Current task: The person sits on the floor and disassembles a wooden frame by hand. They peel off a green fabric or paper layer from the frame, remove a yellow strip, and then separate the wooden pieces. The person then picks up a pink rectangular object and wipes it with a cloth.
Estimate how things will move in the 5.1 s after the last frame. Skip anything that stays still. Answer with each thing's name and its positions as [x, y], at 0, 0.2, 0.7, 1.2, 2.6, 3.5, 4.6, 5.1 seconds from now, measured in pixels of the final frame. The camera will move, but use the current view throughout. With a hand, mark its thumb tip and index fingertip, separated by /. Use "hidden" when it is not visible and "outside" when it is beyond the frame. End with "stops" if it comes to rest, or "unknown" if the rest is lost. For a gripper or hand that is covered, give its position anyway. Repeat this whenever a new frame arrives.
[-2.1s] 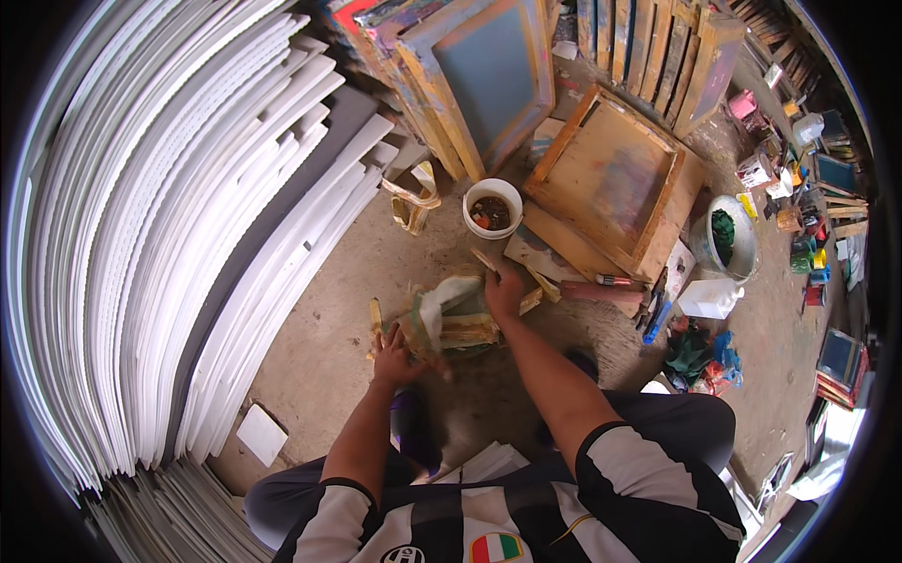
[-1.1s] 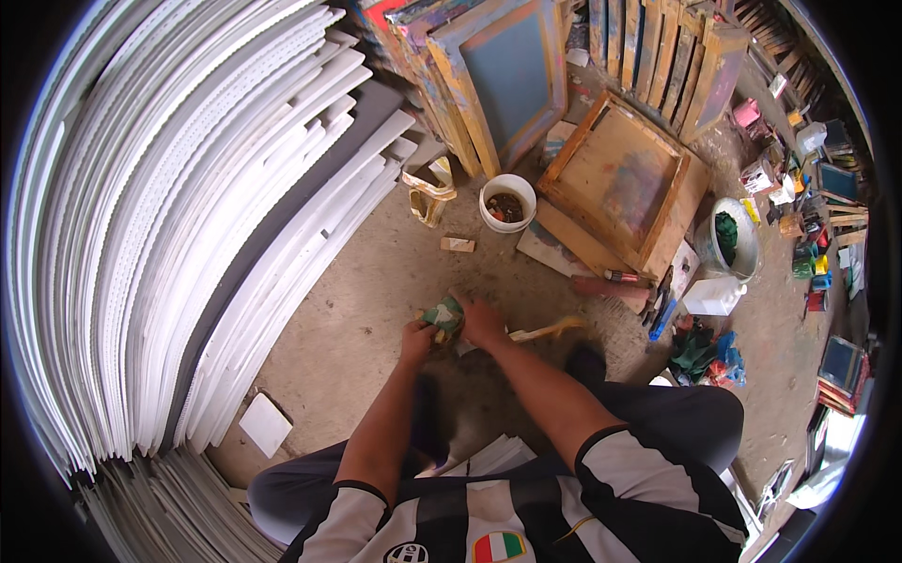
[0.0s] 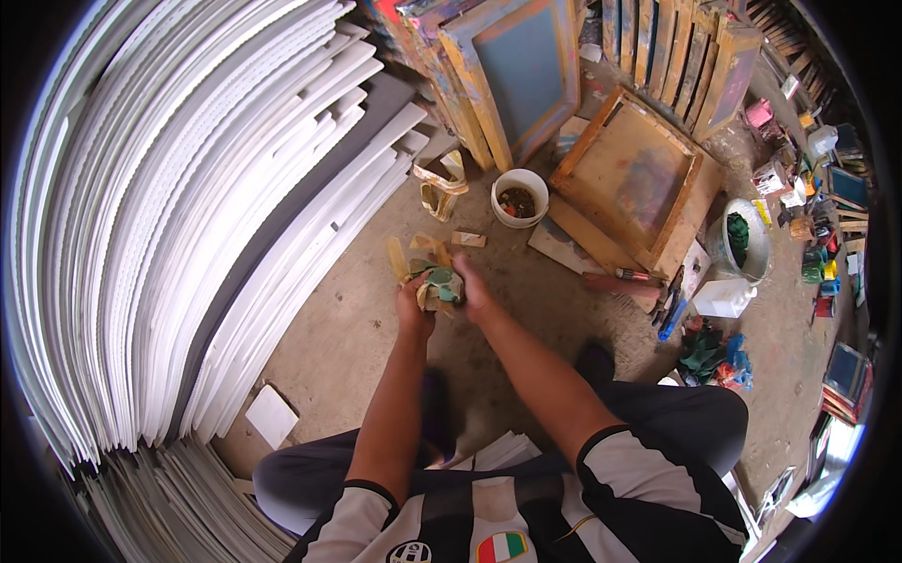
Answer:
green mesh with yellow tape: [438, 283] [441, 283] [444, 263] [429, 243] [444, 197] [440, 165] stops
wooden frame with pink screen: [731, 84] [731, 84] [731, 84] [731, 84] [731, 84] [731, 84] [748, 84] [767, 119]
left hand: [420, 268]/[423, 264] [424, 265]/[424, 256] [429, 246]/[445, 245] [413, 234]/[424, 226] [440, 165]/[428, 167] [622, 70]/[623, 88] [728, 36]/[706, 35] [756, 76]/[743, 86]
right hand: [451, 260]/[441, 255] [430, 268]/[430, 258] [442, 246]/[443, 250] [425, 222]/[436, 216] [454, 206]/[470, 200] [618, 94]/[638, 88] [722, 47]/[736, 44] [778, 101]/[788, 104]

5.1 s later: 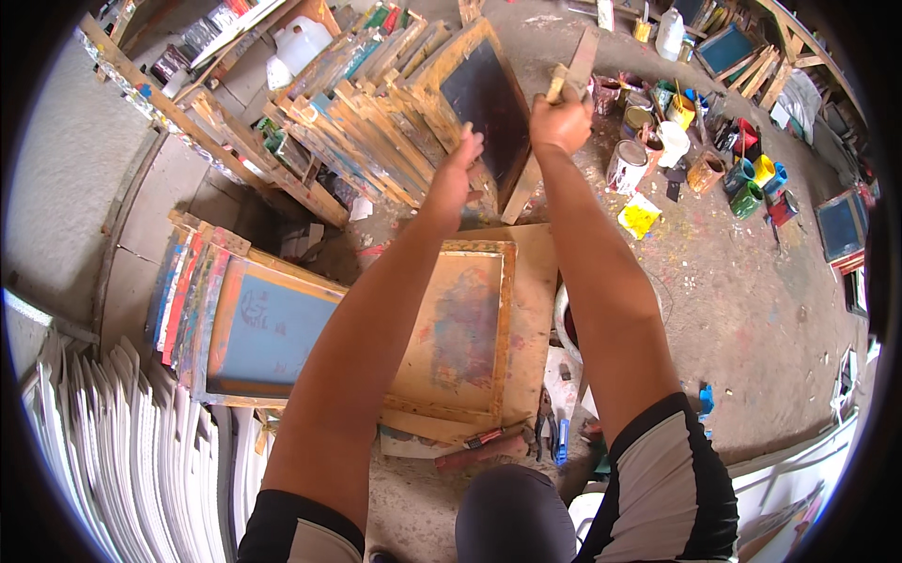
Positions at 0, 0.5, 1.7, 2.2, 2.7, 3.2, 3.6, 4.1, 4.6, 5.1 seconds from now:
wooden frame with pink screen: [555, 124] [574, 60] [197, 557] outside [259, 536] [286, 517] [293, 520] [293, 524] [282, 526] [297, 523]
small white bucket: [356, 429] [356, 429] [356, 429] [356, 429] [356, 429] [356, 429] [356, 429] [357, 417] [372, 473] [369, 482]
left hand: [461, 128]/[477, 138] [532, 135]/[567, 130] outside unknown
right hand: [541, 97]/[559, 82] [585, 118]/[608, 94] unknown

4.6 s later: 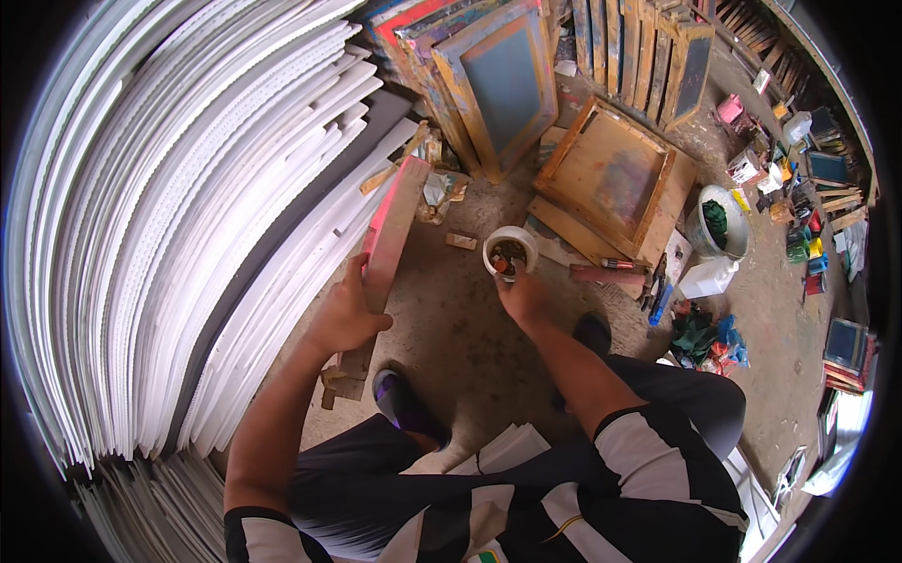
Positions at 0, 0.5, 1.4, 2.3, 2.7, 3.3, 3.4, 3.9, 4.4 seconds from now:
small wooden block: [461, 241] [459, 238] [482, 201] [485, 208] stops
wooden frame with pink screen: [381, 260] [402, 259] [412, 254] [378, 258] [367, 269] [369, 257] [373, 268] [371, 292] [376, 293]
red and black screwdriver: [617, 263] [617, 263] [617, 263] hidden hidden [460, 238] [468, 248] [505, 261] [502, 290]
left hand: [390, 319]/[365, 255] [425, 330]/[391, 270] [433, 335]/[399, 273] [377, 316]/[359, 259] [348, 329]/[344, 275] [381, 278]/[360, 249] [393, 282]/[375, 254] [406, 298]/[395, 268] [414, 302]/[401, 271]
right hand: [502, 277]/[513, 270] [459, 255]/[460, 240] [491, 205]/[500, 200] [603, 274]/[621, 262] [608, 242]/[617, 236] [454, 234]/[466, 218] [463, 243]/[478, 229] [505, 261]/[502, 250] [507, 285]/[509, 280]

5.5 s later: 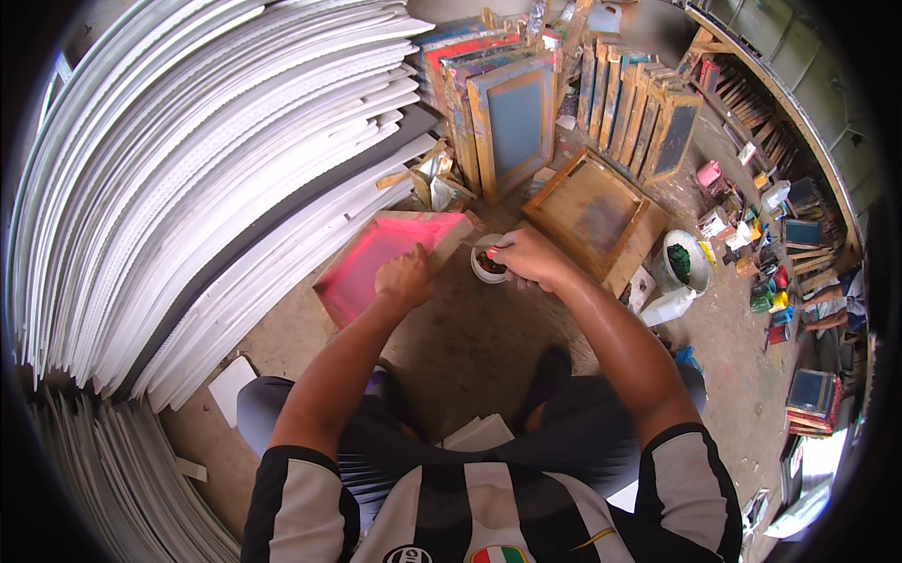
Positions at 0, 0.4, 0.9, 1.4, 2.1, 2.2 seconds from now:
right hand: [500, 254]/[501, 263] [512, 269]/[507, 254] [507, 266]/[504, 257] [504, 269]/[512, 257] [506, 245]/[520, 233] [507, 246]/[521, 233]

